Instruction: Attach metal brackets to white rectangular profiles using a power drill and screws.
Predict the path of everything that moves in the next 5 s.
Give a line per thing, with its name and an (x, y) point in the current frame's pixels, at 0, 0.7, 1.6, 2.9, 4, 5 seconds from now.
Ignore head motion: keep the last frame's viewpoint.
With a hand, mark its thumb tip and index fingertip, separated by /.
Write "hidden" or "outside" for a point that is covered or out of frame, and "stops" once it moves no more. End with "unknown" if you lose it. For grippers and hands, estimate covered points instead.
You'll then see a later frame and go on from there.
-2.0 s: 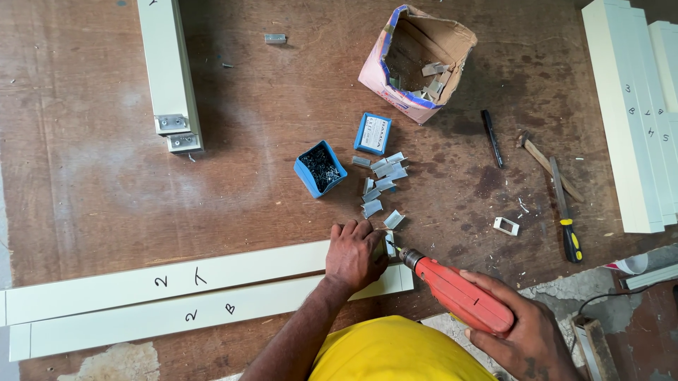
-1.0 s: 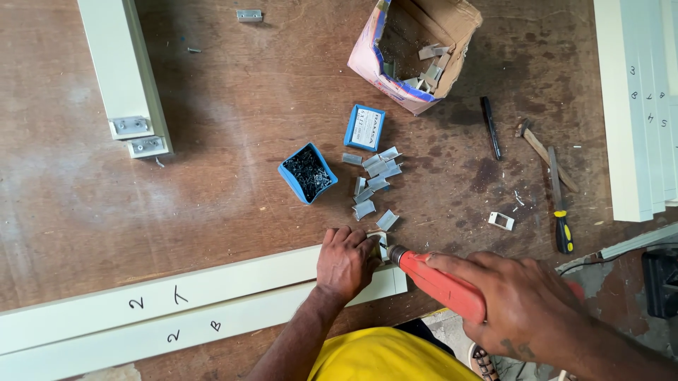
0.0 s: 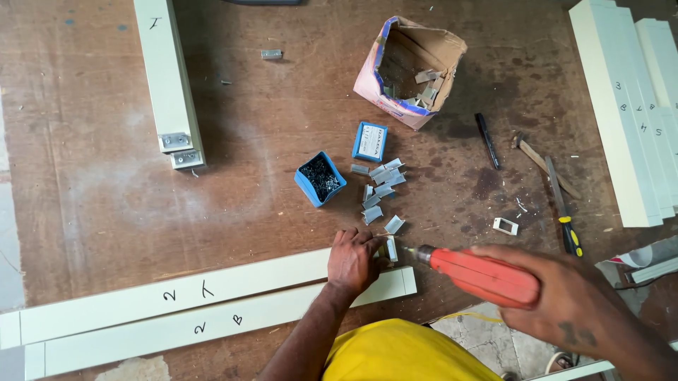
red power drill: (479, 277) (506, 331) (486, 334) (503, 336) (458, 302) (441, 288)
small black screw: hidden hidden (386, 254) (389, 268) hidden hidden
left hand: (387, 264)/(382, 240) (387, 264)/(381, 240) (372, 251)/(367, 244) (384, 262)/(388, 266) (390, 262)/(384, 237) (386, 255)/(384, 235)
right hand: (502, 314)/(479, 254) (519, 374)/(517, 311) (498, 379)/(500, 311) (513, 376)/(513, 313) (468, 339)/(465, 276) (457, 323)/(436, 258)

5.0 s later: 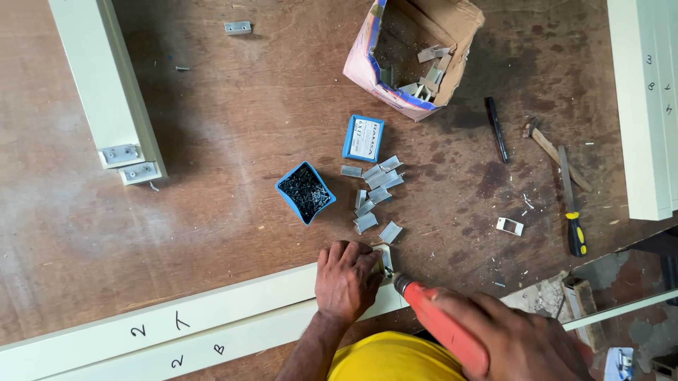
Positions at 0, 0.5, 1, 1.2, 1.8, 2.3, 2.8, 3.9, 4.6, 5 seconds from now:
red power drill: (443, 323) (451, 323) (518, 353) (516, 347) (507, 356) (505, 351) (504, 348) (509, 348) (505, 344) (504, 342)
white profile marked 2 T: (178, 319) (178, 319) (172, 347) (145, 371) stops
small metal angle bracket: (386, 260) (394, 261) (372, 262) (364, 247) stops
small metal angle bracket: (391, 232) (391, 232) (391, 232) (391, 232) hidden hidden (401, 307) (407, 329) stops
left hand: (381, 275)/(379, 253) (389, 279)/(386, 255) (371, 282)/(365, 250) (366, 279)/(364, 245) (395, 241)/(401, 228) (418, 317)/(411, 278) (380, 314)/(380, 269) (304, 175)/(296, 176) (313, 191)/(322, 174) (316, 202)/(323, 188)
right hand: (461, 366)/(438, 286) (466, 359)/(453, 288) outside/(522, 327) outside/(522, 320) (512, 380)/(510, 328) outside/(510, 322) outside/(509, 320) outside/(515, 322) outside/(513, 321) outside/(519, 321)

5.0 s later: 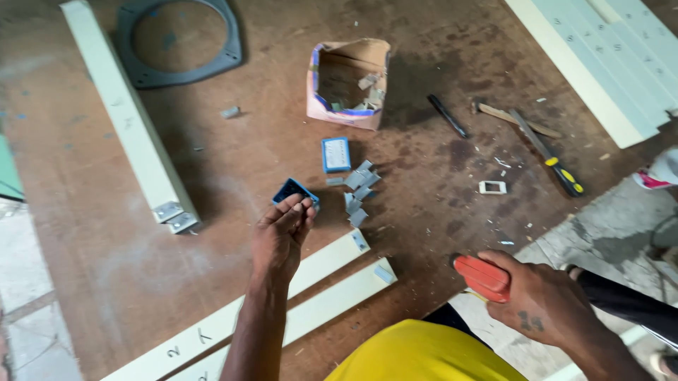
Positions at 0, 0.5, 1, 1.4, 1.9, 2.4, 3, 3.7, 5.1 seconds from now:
red power drill: (483, 277) (516, 312) (486, 322) (507, 315) (519, 321) (488, 313) (459, 314) (451, 310) (433, 306)
small black screw: (300, 205) (363, 259) (367, 265) (374, 242) (390, 246) (383, 266) (379, 284) (373, 285) (367, 272)
left hand: (297, 207)/(301, 198) (352, 255)/(364, 256) (353, 256)/(367, 264) (382, 281)/(370, 271) (389, 294)/(371, 269) (389, 297)/(371, 268) (388, 301)/(373, 272) (389, 302)/(375, 273) (385, 293)/(377, 272)
right hand: (495, 310)/(491, 257) (526, 347)/(521, 288) (623, 335)/(612, 277) (516, 352)/(517, 290) (525, 353)/(530, 292) (498, 351)/(494, 290) (475, 346)/(462, 290) (462, 342)/(449, 281) (465, 333)/(425, 277)

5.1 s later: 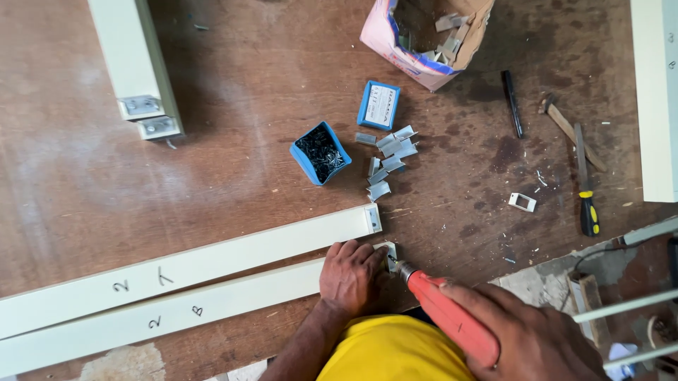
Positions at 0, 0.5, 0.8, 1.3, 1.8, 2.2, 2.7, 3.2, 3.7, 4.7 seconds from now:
red power drill: (449, 315) (444, 313) (446, 305) (496, 318) (483, 331) (482, 333) (498, 340) (502, 366) (496, 359) (498, 365)
small metal angle bracket: (391, 257) (389, 251) (390, 255) (390, 264) (392, 266) (390, 270) (405, 274) stops
small black screw: (391, 257) hidden hidden hidden hidden hidden (403, 266) stops
small black screw: hidden hidden hidden hidden hidden hidden hidden (377, 256) (378, 262) (380, 270)
left hand: (384, 271)/(383, 246) (378, 267)/(382, 244) (384, 272)/(383, 247) (390, 278)/(380, 251) (388, 278)/(377, 250) (389, 290)/(378, 241) (341, 269)/(346, 243) (352, 256)/(356, 235) (352, 248)/(362, 240) (367, 260)/(377, 263)
right hand: (476, 355)/(451, 281) (467, 351)/(452, 287) (469, 345)/(445, 272) (507, 359)/(505, 292) (491, 372)/(495, 309) (488, 372)/(491, 309) (504, 380)/(512, 319) outside/(506, 335) outside/(502, 331) outside/(497, 338)

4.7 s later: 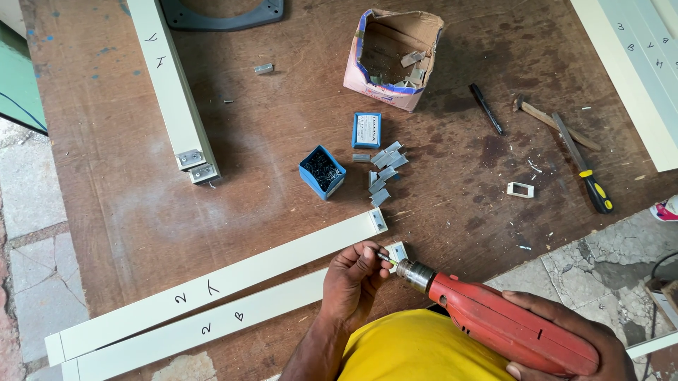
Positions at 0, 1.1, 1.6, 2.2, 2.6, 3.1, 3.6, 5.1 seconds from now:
red power drill: (500, 321) (486, 309) (472, 301) (454, 301) (457, 294) (490, 288) (494, 281) (500, 278)
white profile marked 2 T: (216, 286) (216, 286) (216, 286) (216, 286) (216, 286) (216, 286) (214, 289) (273, 305)
white profile marked 2 B: (231, 319) (231, 319) (231, 319) (231, 319) (231, 319) (231, 319) (229, 313) (253, 276)
small metal angle bracket: (377, 220) (377, 220) (377, 220) (377, 220) (377, 220) (377, 220) (376, 221) (100, 367)
small metal angle bracket: (399, 252) (402, 257) (404, 257) (403, 255) (402, 258) (397, 255) (392, 241) (88, 340)
left hand: (368, 248)/(376, 249) (402, 273)/(387, 248) (405, 274)/(391, 250) (400, 271)/(394, 249) (398, 273)/(392, 252) (393, 278)/(371, 230) (311, 294)/(287, 234) unknown
right hand: (511, 366)/(496, 298) (495, 343)/(492, 285) (482, 334)/(472, 275) (484, 337)/(455, 277) (473, 320)/(449, 267) (515, 324)/(498, 267) (510, 315)/(503, 257) (512, 313)/(504, 257)

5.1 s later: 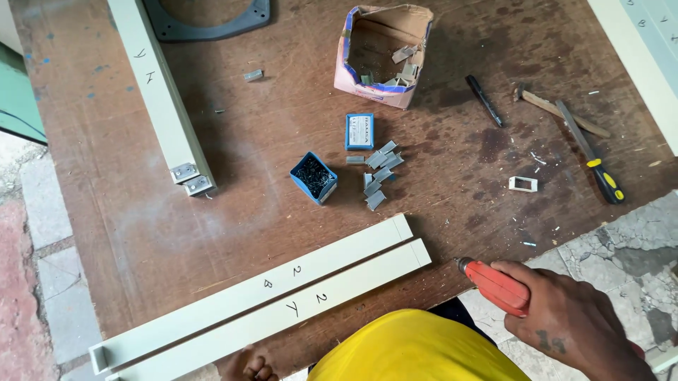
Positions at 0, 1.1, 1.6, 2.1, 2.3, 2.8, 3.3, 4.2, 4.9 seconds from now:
red power drill: (496, 286) hidden hidden hidden (547, 321) (547, 325) (550, 324) (542, 323) (509, 311)
small metal angle bracket: (375, 200) (375, 200) (375, 200) (374, 197) (381, 213) (402, 258) (388, 267) stops
small black screw: hidden (353, 264) (378, 247) (412, 223) (424, 216) (421, 222) (421, 224) (413, 233) (404, 254)

